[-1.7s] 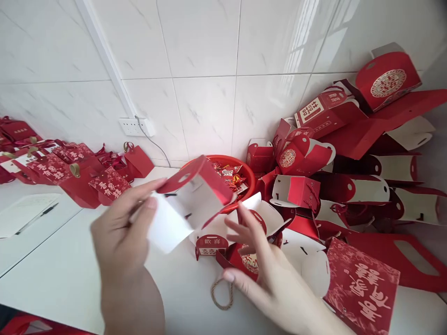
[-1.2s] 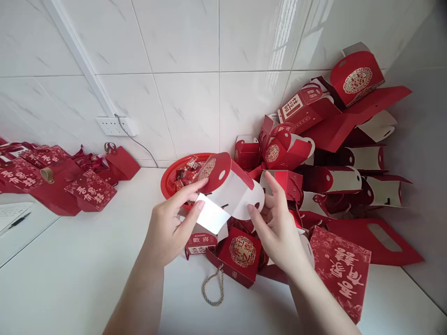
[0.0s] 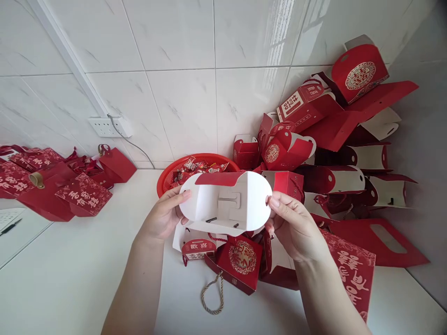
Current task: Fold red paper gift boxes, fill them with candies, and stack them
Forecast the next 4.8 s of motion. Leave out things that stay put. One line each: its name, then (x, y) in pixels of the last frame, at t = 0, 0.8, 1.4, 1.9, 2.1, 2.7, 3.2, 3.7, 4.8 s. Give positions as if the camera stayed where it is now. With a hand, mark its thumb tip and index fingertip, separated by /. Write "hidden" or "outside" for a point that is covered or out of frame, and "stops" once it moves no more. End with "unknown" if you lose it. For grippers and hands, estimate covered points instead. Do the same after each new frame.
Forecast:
red paper gift box with white interior and rounded flaps: (225, 201) (235, 208) (253, 206) (235, 211) stops
left hand: (193, 192)/(196, 195) (198, 193)/(199, 195) (211, 211)/(215, 209) (228, 232)/(235, 238) (229, 233)/(237, 237) (234, 234)/(244, 232) (235, 235)/(248, 231) (235, 236)/(245, 235) (232, 236)/(243, 235)
right hand: (269, 197)/(264, 209) (263, 197)/(266, 183) (280, 194)/(275, 192) (267, 231)/(261, 227) (253, 242)/(250, 237) (251, 240)/(247, 238) (251, 238)/(247, 235) (251, 238)/(244, 238) (248, 236)/(242, 237)

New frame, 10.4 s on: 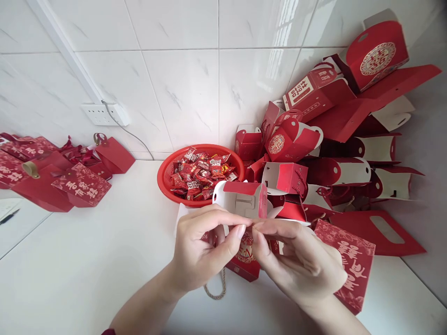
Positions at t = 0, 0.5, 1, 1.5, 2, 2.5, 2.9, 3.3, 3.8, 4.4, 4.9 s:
red paper gift box with white interior and rounded flaps: (240, 202) (240, 202) (240, 202) (243, 202) (245, 199) (248, 209) (263, 240) (252, 223) (235, 210) (246, 232) (246, 224)
left hand: (239, 228)/(250, 225) (236, 228)/(248, 226) (237, 227)/(242, 225) (217, 198)/(221, 191) (218, 194)/(206, 207) (212, 206)/(206, 219) (239, 224)/(220, 232) (218, 207)/(212, 225) (209, 212)/(203, 232) (225, 212)/(233, 204) (210, 200)/(217, 200)
right hand: (257, 228)/(257, 232) (254, 226)/(253, 232) (261, 226)/(259, 226) (275, 212)/(286, 224) (261, 207)/(276, 222) (278, 205)/(277, 201) (302, 204)/(293, 212) (288, 206)/(286, 202) (258, 213)/(239, 188) (264, 209)/(245, 197) (267, 194)/(269, 185)

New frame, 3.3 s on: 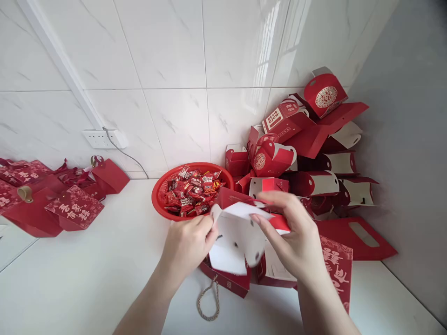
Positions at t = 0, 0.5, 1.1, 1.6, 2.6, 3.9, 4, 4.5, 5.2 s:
red paper gift box with white interior and rounded flaps: (236, 233) (222, 222) (232, 242) (231, 234) (226, 239) (221, 247) (220, 239) (222, 231) (217, 229)
left hand: (209, 221)/(203, 238) (201, 226)/(195, 244) (215, 225)/(221, 218) (202, 215)/(207, 214) (208, 234)/(231, 218) (206, 220)/(216, 221) (208, 218)/(211, 227) (201, 209)/(207, 206) (205, 207)/(210, 206)
right hand: (263, 216)/(261, 213) (242, 224)/(224, 203) (247, 220)/(231, 211) (248, 207)/(248, 200) (245, 227)/(230, 213) (237, 224)/(244, 239) (237, 223)/(242, 236) (240, 229)/(227, 215) (245, 234)/(245, 246)

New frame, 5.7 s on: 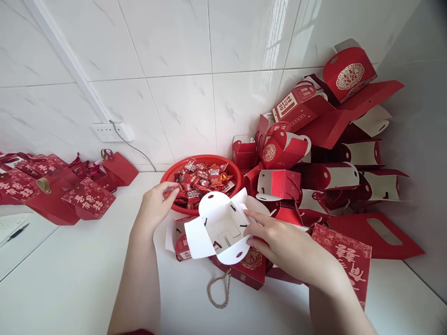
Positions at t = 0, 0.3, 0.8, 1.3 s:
red paper gift box with white interior and rounded flaps: (223, 228) (230, 222) stops
red wrapped candy with gold lettering: hidden hidden (182, 193) (186, 181)
left hand: (178, 190)/(180, 186) (181, 196)/(179, 189) (186, 197)/(187, 194) (176, 181)/(176, 184)
right hand: (253, 236)/(250, 242) (257, 235)/(257, 240) (252, 229)/(245, 223) (256, 225)/(248, 226)

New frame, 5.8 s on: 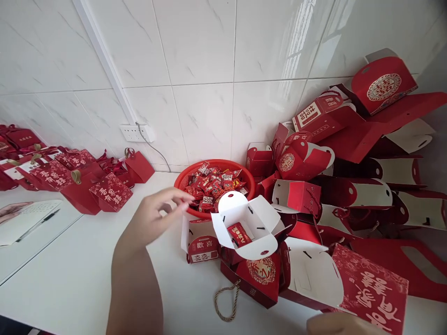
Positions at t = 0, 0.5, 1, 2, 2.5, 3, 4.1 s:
red wrapped candy with white label: (207, 203) (207, 203) (207, 203) (207, 203) (207, 201) (210, 181) (237, 201)
left hand: (186, 207)/(192, 202) (192, 195)/(194, 188) (193, 199)/(196, 196) (200, 187)/(200, 183) (208, 197)/(202, 199) (200, 177)/(198, 178) (236, 206)/(240, 202)

